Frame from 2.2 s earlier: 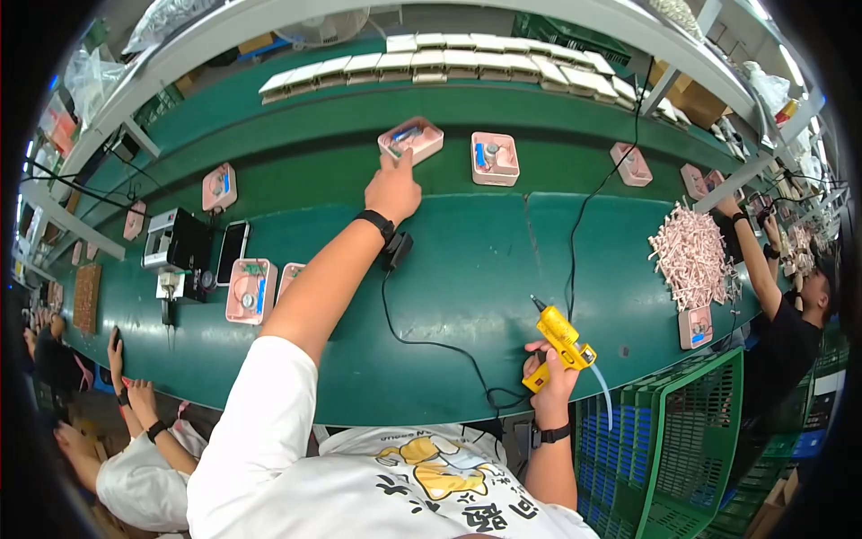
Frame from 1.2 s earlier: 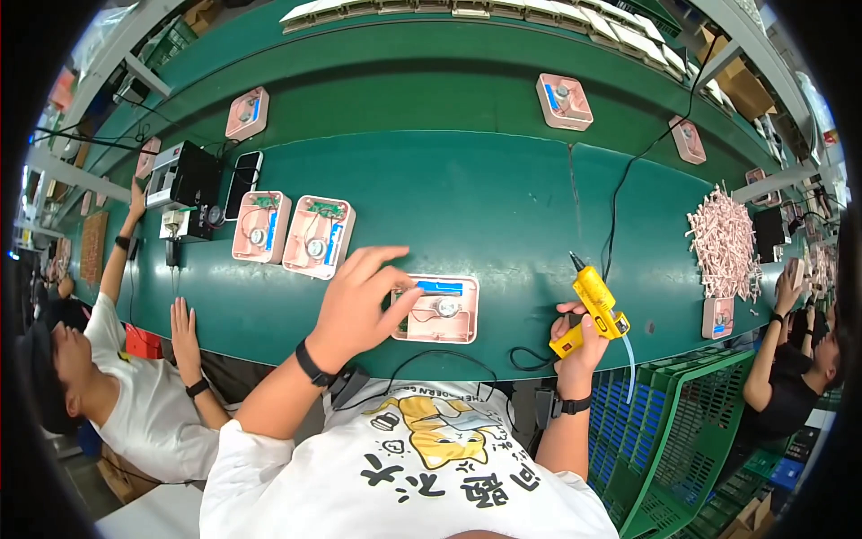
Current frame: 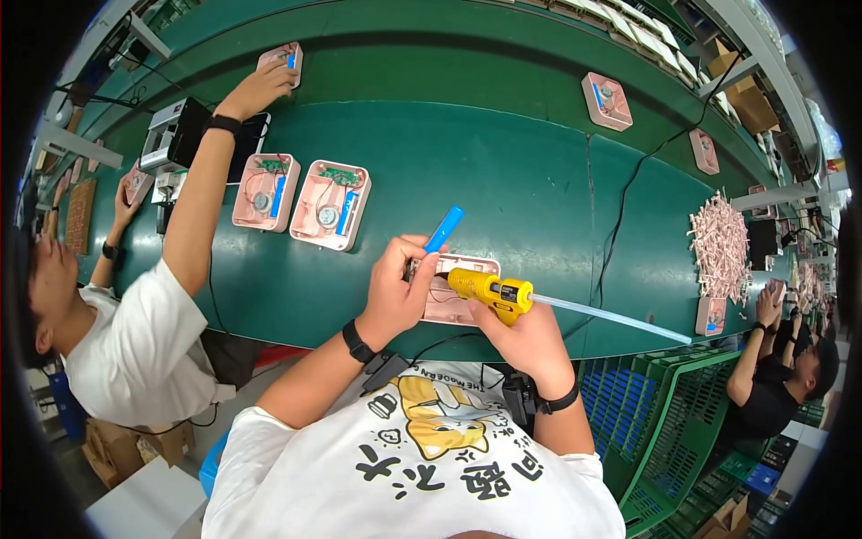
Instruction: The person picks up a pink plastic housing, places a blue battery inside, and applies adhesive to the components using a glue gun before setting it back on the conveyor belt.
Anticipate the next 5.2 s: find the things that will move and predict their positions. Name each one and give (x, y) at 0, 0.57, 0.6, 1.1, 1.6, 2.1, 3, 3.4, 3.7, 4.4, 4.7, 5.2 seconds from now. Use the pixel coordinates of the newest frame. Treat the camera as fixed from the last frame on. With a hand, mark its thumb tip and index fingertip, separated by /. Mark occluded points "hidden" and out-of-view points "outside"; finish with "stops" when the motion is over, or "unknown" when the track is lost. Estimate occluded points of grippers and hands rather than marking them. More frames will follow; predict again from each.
yellow hot glue gun: (490, 291) (537, 298) (537, 298) (536, 305) (536, 297) (530, 307) (507, 299) (493, 297) (494, 287) (582, 285) stops
pink plastic housing: (455, 290) (455, 288) (455, 288) (456, 289) (454, 289) (452, 287) (448, 286) (443, 285) (443, 283) (458, 126) (478, 48) (478, 48)
pink plastic housing: (330, 205) (330, 205) (330, 205) (330, 205) (330, 205) (330, 205) (330, 205) (330, 205) (330, 205) (330, 205) (327, 197) (366, 225)
blue cylindrical battery: (444, 229) (456, 255) (456, 255) (464, 268) (461, 267) (460, 265) (451, 262) (445, 261) (438, 257) (441, 113) (469, 50) (469, 50)
blue cylindrical battery: (346, 213) (346, 213) (346, 213) (346, 213) (346, 213) (346, 213) (346, 213) (346, 213) (346, 213) (346, 213) (338, 210) (365, 209)
left hand: (433, 257)/(424, 256) (440, 272)/(432, 267) (440, 271)/(432, 265) (449, 275)/(449, 267) (446, 265)/(447, 256) (441, 267)/(444, 258) (426, 275)/(448, 256) (418, 282)/(447, 257) (413, 280)/(447, 254) (421, 174)/(420, 146) (354, 216)/(341, 181) (373, 272)/(357, 220)
right hand: (475, 308)/(479, 296) (515, 310)/(520, 299) (514, 310)/(520, 299) (518, 320)/(522, 305) (516, 311)/(520, 302) (508, 318)/(521, 317) (487, 317)/(498, 310) (473, 313)/(481, 307) (475, 310)/(483, 300) (570, 295)/(569, 277) (573, 295)/(567, 288) (572, 291)/(568, 288)

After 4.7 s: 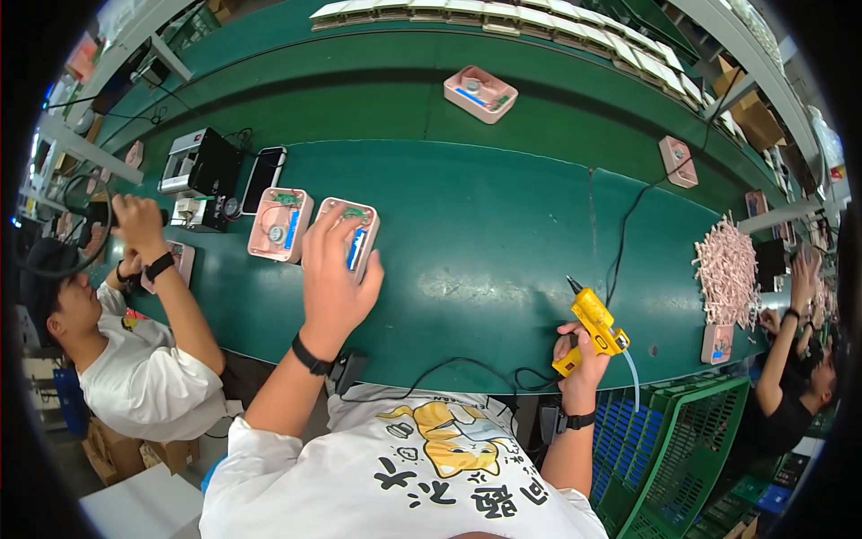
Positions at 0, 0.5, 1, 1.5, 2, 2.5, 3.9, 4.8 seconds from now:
yellow hot glue gun: (595, 321) (594, 315) (592, 316) (584, 320) (562, 332) (471, 320) (524, 343) (524, 341)
pink plastic housing: (345, 239) (385, 265) (429, 325) (430, 327) (438, 325) (439, 327) stops
blue cylindrical battery: (356, 248) (380, 248) (430, 307) (433, 308) (444, 306) (404, 277) (447, 314) (450, 312)
left hand: (370, 256)/(358, 222) (388, 310)/(373, 260) (414, 339)/(415, 302) (422, 315)/(414, 306) (424, 311)/(420, 304) (410, 296)/(407, 279) (442, 321)/(439, 307) (436, 308)/(440, 298)
right hand: (582, 331)/(577, 324) (581, 327)/(578, 324) (580, 328)/(575, 323) (571, 333)/(568, 327) (548, 354)/(547, 341) (456, 339)/(463, 324) (503, 357)/(508, 341) (503, 354)/(513, 343)

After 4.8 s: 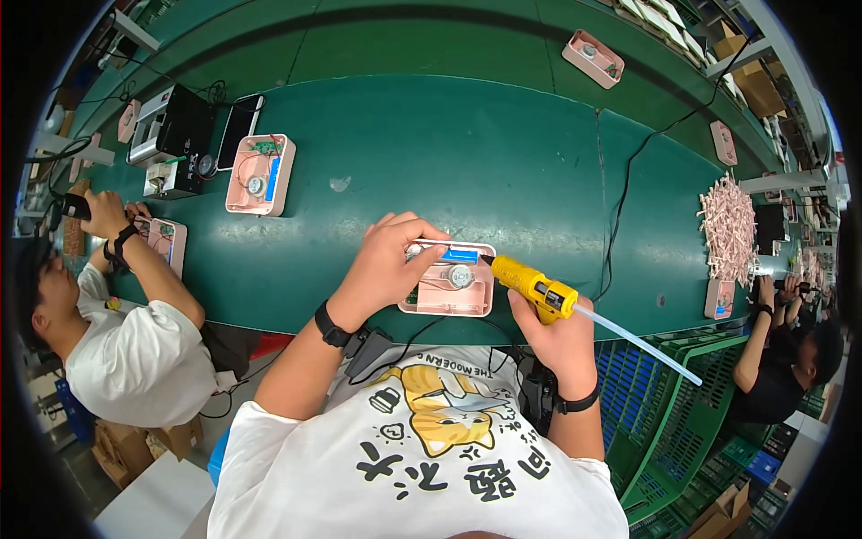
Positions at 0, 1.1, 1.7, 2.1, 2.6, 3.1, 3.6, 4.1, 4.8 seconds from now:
yellow hot glue gun: (535, 287) (500, 280) (498, 279) (511, 263) (595, 262) (599, 256) (613, 256) (606, 255) (479, 260)
pink plastic housing: (447, 279) (443, 270) (440, 270) (439, 265) (431, 94) (556, 41) stops
pink plastic housing: (260, 174) (260, 174) (260, 174) (260, 174) (260, 174) (261, 174) (365, 202) (439, 267) (439, 270)
blue cylindrical battery: (457, 255) (447, 243) (443, 245) (436, 240) (419, 75) (541, 33) stops
blue cylindrical battery: (272, 179) (272, 179) (272, 179) (272, 179) (272, 179) (277, 176) (358, 183) (441, 244) (430, 211)
left hand: (438, 253)/(442, 241) (410, 267)/(439, 243) (404, 272)/(439, 243) (397, 268)/(427, 238) (378, 147)/(375, 113) (268, 188)/(225, 165) (359, 253)/(337, 182) (418, 253)/(404, 244) (411, 230)/(402, 227)
right hand: (513, 301)/(523, 290) (480, 308)/(482, 295) (476, 303)/(481, 288) (484, 292)/(482, 276) (588, 274)/(578, 272) (593, 269)/(583, 269) (608, 267)/(595, 266) (602, 268)/(589, 268) (465, 290)/(471, 276)

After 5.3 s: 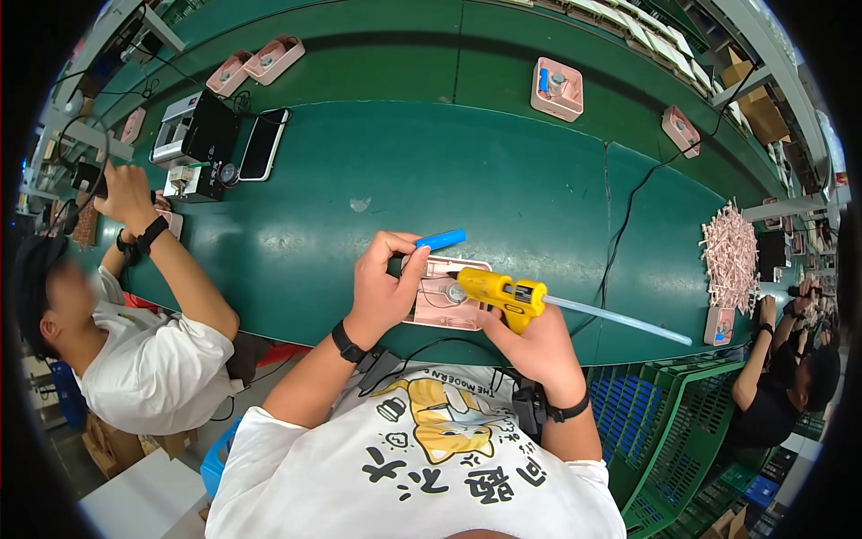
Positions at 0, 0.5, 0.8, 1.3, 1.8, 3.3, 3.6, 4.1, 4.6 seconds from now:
yellow hot glue gun: (502, 291) (526, 301) (527, 305) (529, 297) (528, 311) (491, 303) (480, 290) (586, 293) (585, 290)
pink plastic housing: (447, 292) (450, 293) (450, 296) (446, 295) (441, 290) (430, 289) (430, 288) (427, 211) (531, 67)
blue cylindrical battery: (440, 240) (452, 261) (458, 272) (456, 275) (451, 269) (432, 266) (423, 265) (426, 193) (520, 53)
left hand: (419, 251)/(409, 248) (433, 269)/(434, 255) (441, 275)/(442, 264) (439, 262)/(440, 248) (434, 269)/(435, 261) (407, 285)/(441, 257) (408, 279)/(438, 252) (397, 203)/(407, 187) (383, 99)/(372, 64)
right hand: (481, 318)/(488, 311) (502, 319)/(514, 318) (505, 320)/(510, 311) (506, 317)/(507, 307) (505, 329)/(514, 327) (467, 325)/(479, 317) (460, 318)/(471, 309) (573, 306)/(564, 298) (572, 305)/(567, 300)

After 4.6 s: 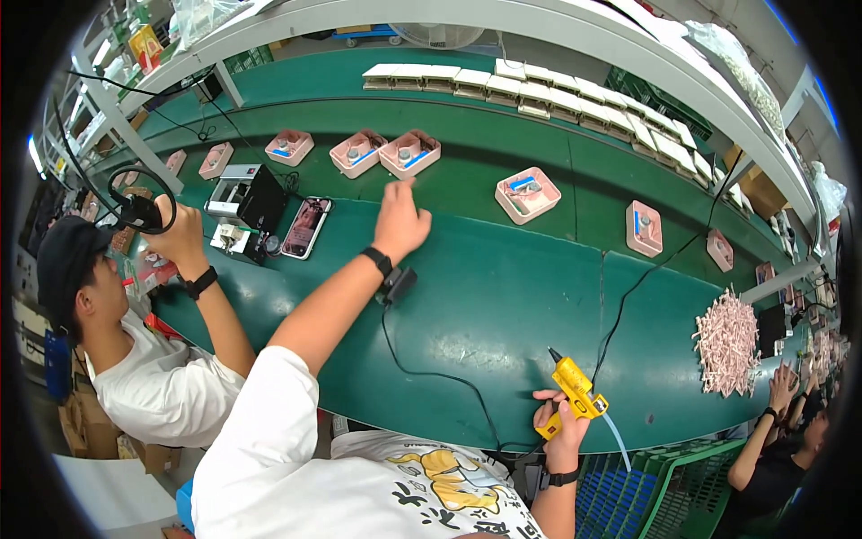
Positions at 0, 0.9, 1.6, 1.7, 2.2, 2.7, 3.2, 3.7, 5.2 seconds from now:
yellow hot glue gun: (575, 388) (578, 389) (577, 386) (577, 386) (577, 383) (576, 384) (548, 390) (517, 395) (523, 403)
pink plastic housing: (409, 152) (436, 226) (410, 374) (408, 376) (400, 379) (407, 386) (423, 389) (436, 395) (458, 395)
blue cylindrical battery: (415, 159) (450, 223) (414, 358) (411, 360) (405, 362) (414, 370) (429, 350) (433, 350) (461, 377)
left hand: (417, 206)/(411, 173) (442, 261)/(436, 239) (431, 402)/(435, 354) (430, 404)/(435, 357) (423, 371)/(413, 365) (429, 375)/(420, 371) (439, 366)/(432, 368) (437, 364)/(427, 366) (444, 376)/(448, 366)

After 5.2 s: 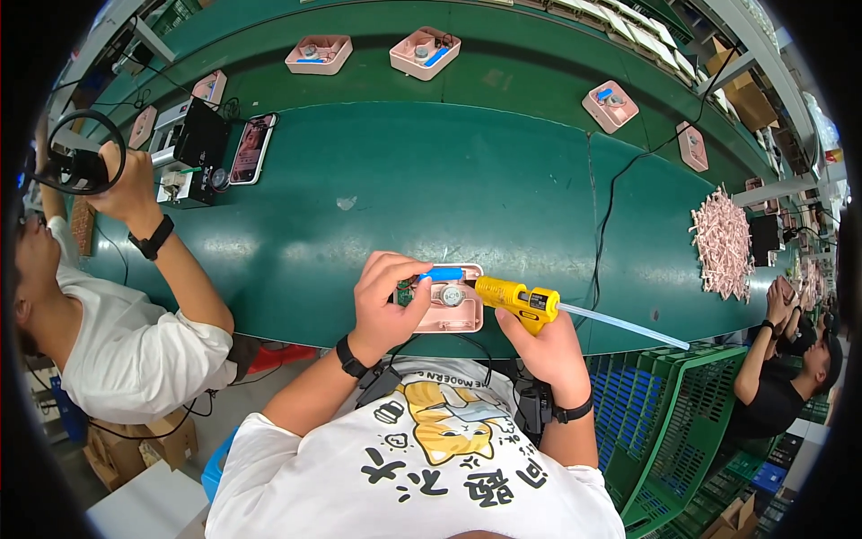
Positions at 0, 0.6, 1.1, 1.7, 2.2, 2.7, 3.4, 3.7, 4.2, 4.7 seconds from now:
yellow hot glue gun: (519, 299) (518, 295) (525, 308) (523, 307) (521, 307) (507, 310) (477, 293) (553, 285) (598, 293) (593, 296)
pink plastic housing: (442, 298) (441, 297) (439, 298) (437, 299) (440, 298) (439, 300) (439, 299) (442, 299) (564, 144) (651, 100)
pink plastic housing: (424, 53) (424, 53) (424, 53) (424, 53) (424, 53) (424, 53) (424, 53) (424, 53) (424, 53) (604, 67)
blue cylindrical battery: (442, 274) (448, 278) (447, 275) (440, 277) (442, 276) (441, 278) (430, 278) (447, 277) (563, 129) (651, 91)
left hand: (424, 279)/(427, 266) (427, 273)/(427, 264) (430, 278)/(433, 270) (419, 288)/(435, 263) (413, 287)/(433, 264) (408, 289)/(433, 264) (406, 295)/(433, 264) (386, 284)/(407, 264) (505, 131)/(511, 128) (525, 87)/(521, 55)
right hand: (500, 315)/(502, 301) (501, 313)/(498, 298) (503, 328)/(512, 324) (502, 331)/(502, 321) (501, 326)/(498, 314) (485, 334)/(489, 320) (461, 322)/(466, 312) (529, 306)/(521, 297) (582, 303)/(575, 298) (576, 306)/(571, 288)

